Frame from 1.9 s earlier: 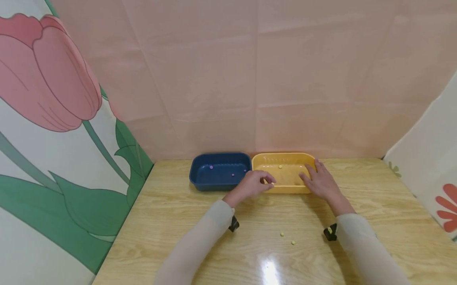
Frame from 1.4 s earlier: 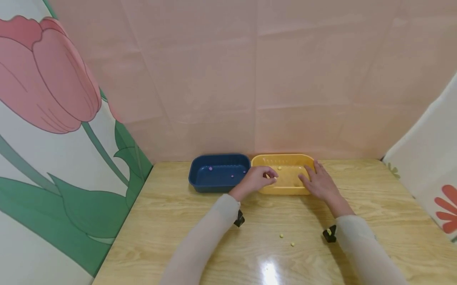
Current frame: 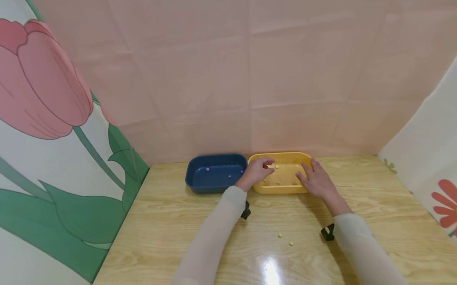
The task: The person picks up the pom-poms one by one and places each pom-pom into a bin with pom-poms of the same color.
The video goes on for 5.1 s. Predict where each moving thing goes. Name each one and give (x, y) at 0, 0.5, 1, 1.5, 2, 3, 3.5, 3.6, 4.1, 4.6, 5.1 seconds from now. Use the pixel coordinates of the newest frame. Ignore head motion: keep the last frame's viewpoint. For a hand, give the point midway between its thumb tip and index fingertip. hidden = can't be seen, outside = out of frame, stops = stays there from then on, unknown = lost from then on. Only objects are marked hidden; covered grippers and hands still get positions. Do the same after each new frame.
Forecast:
small yellow pom-pom: (280, 235) (280, 235) (280, 235) (280, 235) (280, 235) (280, 235) (280, 235) (280, 235) (281, 231) (277, 215) (272, 200)
left hand: (283, 165) (287, 171) (288, 189) (290, 209) (293, 220) (292, 231) (291, 235) (291, 236) (290, 233) (286, 216) (282, 202)

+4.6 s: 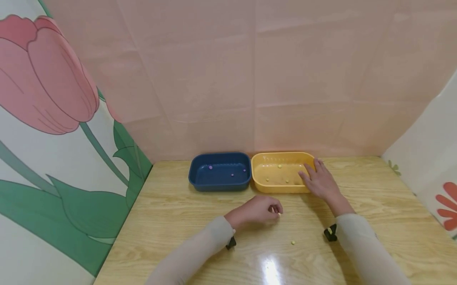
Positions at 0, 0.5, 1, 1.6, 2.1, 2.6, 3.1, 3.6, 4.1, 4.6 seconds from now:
small yellow pom-pom: (279, 214) (275, 200) (273, 186) (269, 176) (271, 172) (275, 169) (272, 179) hidden hidden hidden
left hand: (289, 216) (285, 201) (282, 188) (278, 177) (280, 172) (284, 169) (282, 166) (283, 168) (288, 175) (293, 187)

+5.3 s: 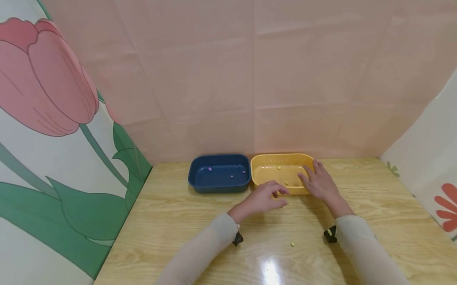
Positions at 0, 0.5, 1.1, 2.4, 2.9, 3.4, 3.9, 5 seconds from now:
small yellow pom-pom: (293, 244) (293, 244) (293, 244) (293, 244) (293, 244) (293, 244) (292, 235) (284, 211)
left hand: (298, 199) (302, 206) (304, 220) (304, 240) (302, 242) (303, 247) (299, 237) (293, 212)

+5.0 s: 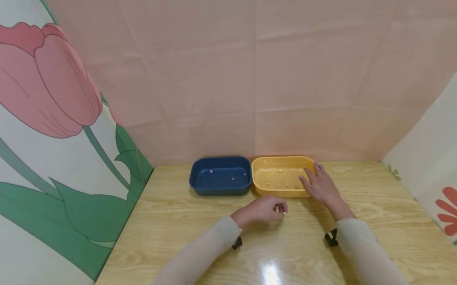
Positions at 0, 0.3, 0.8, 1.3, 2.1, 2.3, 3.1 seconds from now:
small yellow pom-pom: (285, 213) (282, 203) (277, 188) (275, 177) (278, 172) (277, 186) (277, 186)
left hand: (294, 214) (291, 204) (287, 190) (285, 178) (287, 168) (285, 166) (266, 174)

